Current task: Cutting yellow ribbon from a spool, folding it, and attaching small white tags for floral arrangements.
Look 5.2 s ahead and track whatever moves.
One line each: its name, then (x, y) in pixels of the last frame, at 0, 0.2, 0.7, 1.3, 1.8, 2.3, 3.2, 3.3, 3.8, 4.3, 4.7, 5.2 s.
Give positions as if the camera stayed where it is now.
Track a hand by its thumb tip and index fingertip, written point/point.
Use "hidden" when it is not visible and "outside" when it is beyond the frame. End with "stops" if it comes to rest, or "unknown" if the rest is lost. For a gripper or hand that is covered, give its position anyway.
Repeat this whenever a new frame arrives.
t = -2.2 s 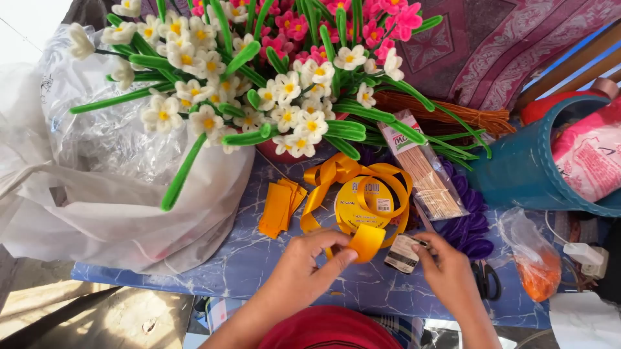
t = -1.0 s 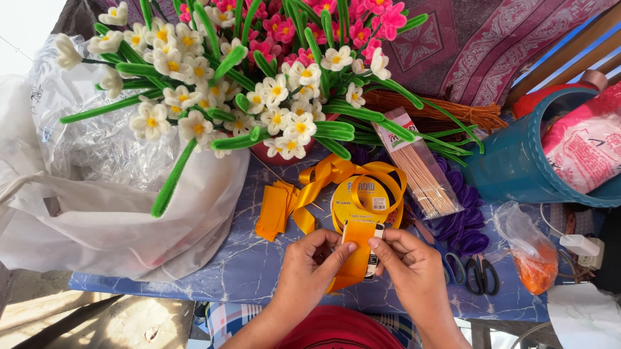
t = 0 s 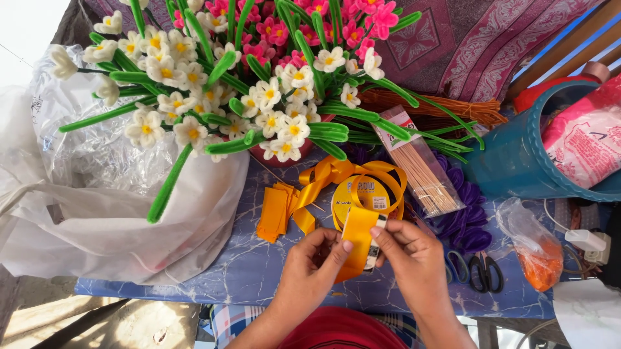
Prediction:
yellow satin ribbon strip: (356, 239) (366, 228) (337, 242) (335, 245) (334, 237) (335, 240) (334, 234) (334, 237) (343, 235) (362, 211) (357, 222) (299, 209)
small printed white card: (370, 242) (382, 228) (355, 249) (351, 251) (351, 240) (352, 251) (352, 235) (353, 240) (361, 236) (317, 237) (349, 271) (315, 211)
left hand: (349, 242)/(347, 252) (359, 267)/(347, 281) (331, 218)/(348, 205) (339, 224)/(349, 208) (339, 212)/(348, 189) (342, 215)/(352, 196) (331, 211)/(344, 194) (331, 209)/(345, 193) (345, 215)/(351, 202) (302, 226)/(320, 228) (344, 243)/(364, 230) (299, 194)/(301, 170)
right hand: (372, 235)/(369, 227) (386, 218)/(385, 209) (355, 241)/(353, 241) (348, 242)/(349, 248) (364, 227)/(357, 218) (359, 251)/(345, 245) (371, 226)/(363, 208) (359, 240)/(350, 235) (359, 242)/(361, 238) (435, 177)/(450, 139) (396, 150)/(407, 161) (377, 204)/(374, 191)

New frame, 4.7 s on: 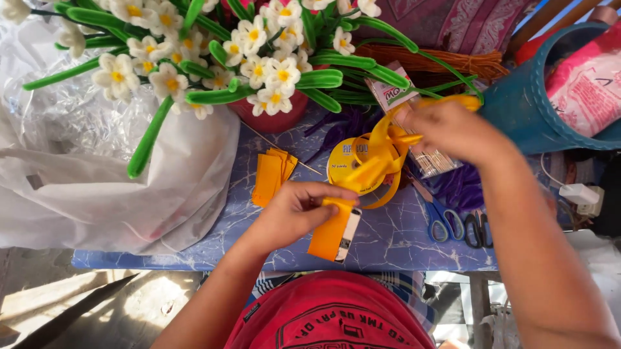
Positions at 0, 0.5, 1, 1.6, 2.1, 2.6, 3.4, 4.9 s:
yellow satin ribbon strip: (354, 186) (294, 175) (327, 201) (303, 189) (319, 192) (324, 192) (328, 186) (333, 186)
small printed white card: (346, 235) (310, 176) (344, 205) (322, 190) (338, 195) (341, 193) (347, 185) (356, 195)
left hand: (341, 208)/(361, 193) (293, 159)/(294, 134) (332, 183)/(338, 160) (296, 173)/(296, 150) (319, 171)/(322, 149) (323, 170)/(331, 151) (317, 153)/(329, 148) (330, 170)/(334, 153)
right hand: (393, 109)/(405, 122) (374, 167)/(370, 154) (371, 174)/(365, 163) (339, 157)/(318, 157) (343, 189)/(334, 185) (340, 203)/(343, 183) (350, 191)/(351, 196) (356, 187)/(349, 182)

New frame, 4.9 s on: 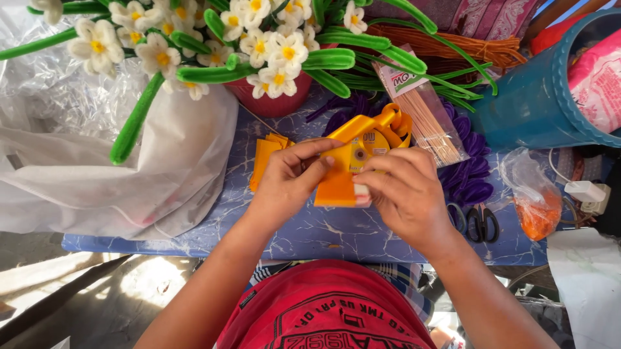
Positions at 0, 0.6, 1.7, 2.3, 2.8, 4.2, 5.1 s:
yellow satin ribbon strip: (336, 180) (335, 189) (336, 189) (336, 200) (338, 184) (330, 176) (319, 219)
small printed white card: (360, 191) (355, 192) (358, 192) (356, 204) (362, 198) (290, 224) (336, 231)
left hand: (333, 162)/(338, 144) (336, 166)/(344, 136) (326, 150)/(360, 145) (338, 169)/(342, 144) (338, 161)/(345, 143) (282, 209)/(309, 201) (324, 208)/(333, 186)
right hand: (361, 182)/(354, 176) (356, 200)/(363, 214) (361, 190)/(360, 194) (363, 184)/(355, 195) (360, 194)/(356, 187) (556, 43)/(458, 10) (378, 126)/(370, 123)

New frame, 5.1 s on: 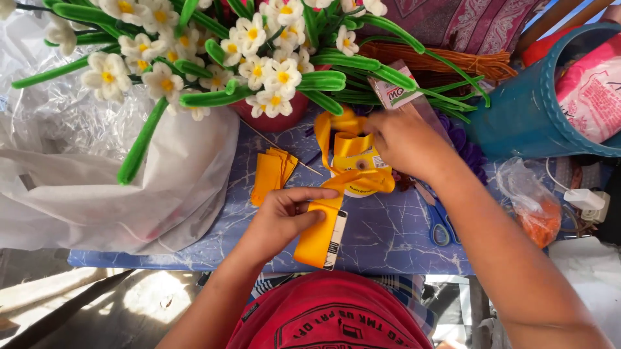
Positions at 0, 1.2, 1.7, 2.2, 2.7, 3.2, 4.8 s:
yellow satin ribbon strip: (318, 228) (292, 223) (299, 209) (289, 212) (294, 216) (291, 213) (292, 219)
small printed white card: (335, 239) (305, 239) (311, 236) (303, 232) (310, 231) (305, 233) (310, 238)
left hand: (322, 217)/(332, 196) (291, 216)/(292, 186) (296, 210)/(299, 182) (290, 210)/(290, 180) (298, 210)/(297, 181) (292, 211)/(292, 182) (296, 216)/(297, 189)
right hand: (374, 137)/(366, 134) (338, 138)/(335, 135) (587, 5)/(547, 8) (557, 13)/(550, 13) (403, 153)/(402, 156) (506, 14)/(507, 5) outside

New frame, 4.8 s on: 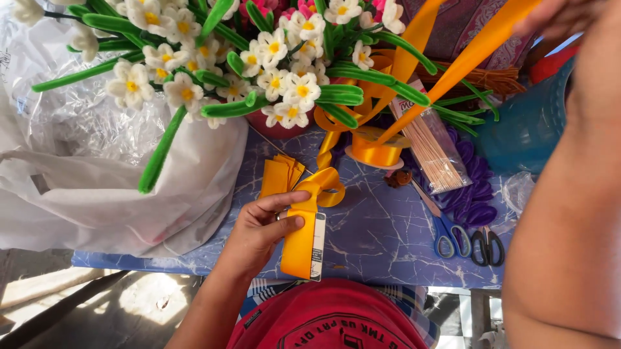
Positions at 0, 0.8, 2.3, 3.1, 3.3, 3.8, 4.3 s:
yellow satin ribbon strip: (301, 228) (306, 229) (308, 237) (312, 236) (310, 235) (320, 231) (314, 236)
small printed white card: (316, 246) (321, 248) (323, 253) (327, 254) stops
yellow ribbon spool: (377, 149) (377, 149) (368, 188) (368, 182) (383, 167) stops
left hand: (303, 223)/(304, 196) (310, 225)/(311, 196) (313, 229)/(314, 202) (316, 229)/(319, 203) (316, 228)/(318, 202) (321, 224)/(325, 198) (318, 227)/(322, 202)
right hand: outside (513, 1)/outside (388, 192)/(388, 206) (358, 177)/(356, 162) (349, 156)/(343, 150) (545, 93)/(539, 97) (400, 146)/(387, 123)

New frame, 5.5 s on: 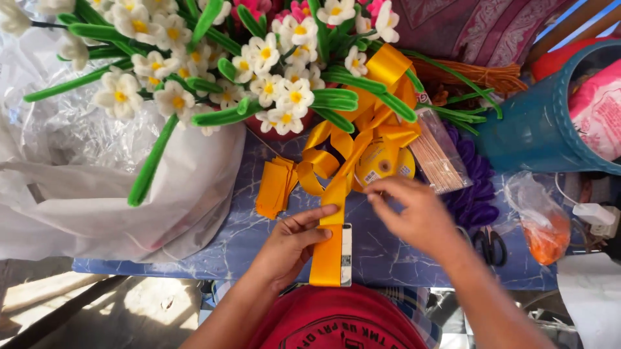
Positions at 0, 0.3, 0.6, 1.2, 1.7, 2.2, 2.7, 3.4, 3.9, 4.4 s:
yellow satin ribbon strip: (329, 238) (344, 249) (337, 223) (297, 238) (326, 243) (331, 240) (327, 242) (334, 228) (328, 229) (311, 218)
small printed white card: (344, 255) (355, 282) (300, 299) (312, 257) (344, 261) (352, 245) (349, 250) (353, 231) (347, 234) (328, 223)
blue-handled scissors: (462, 235) (462, 235) (462, 235) (462, 235) (462, 235) (462, 235) (462, 235) (462, 235) (443, 231) (467, 251)
left hand: (332, 234)/(336, 208) (346, 252)/(356, 226) (304, 267)/(322, 245) (300, 236)/(307, 206) (334, 234)/(341, 209) (318, 202)/(346, 198) (327, 219)/(334, 188) (334, 214)/(349, 195) (327, 215)/(344, 197) (310, 203)/(327, 180)
right hand: (375, 194)/(368, 189) (359, 195)/(346, 180) (447, 98)/(444, 101) (411, 137)/(401, 124) (354, 256)/(346, 248) (352, 245)/(356, 258) (363, 248)/(349, 235) (368, 235)/(368, 237) (447, 246)/(456, 239) (488, 271)/(486, 267)

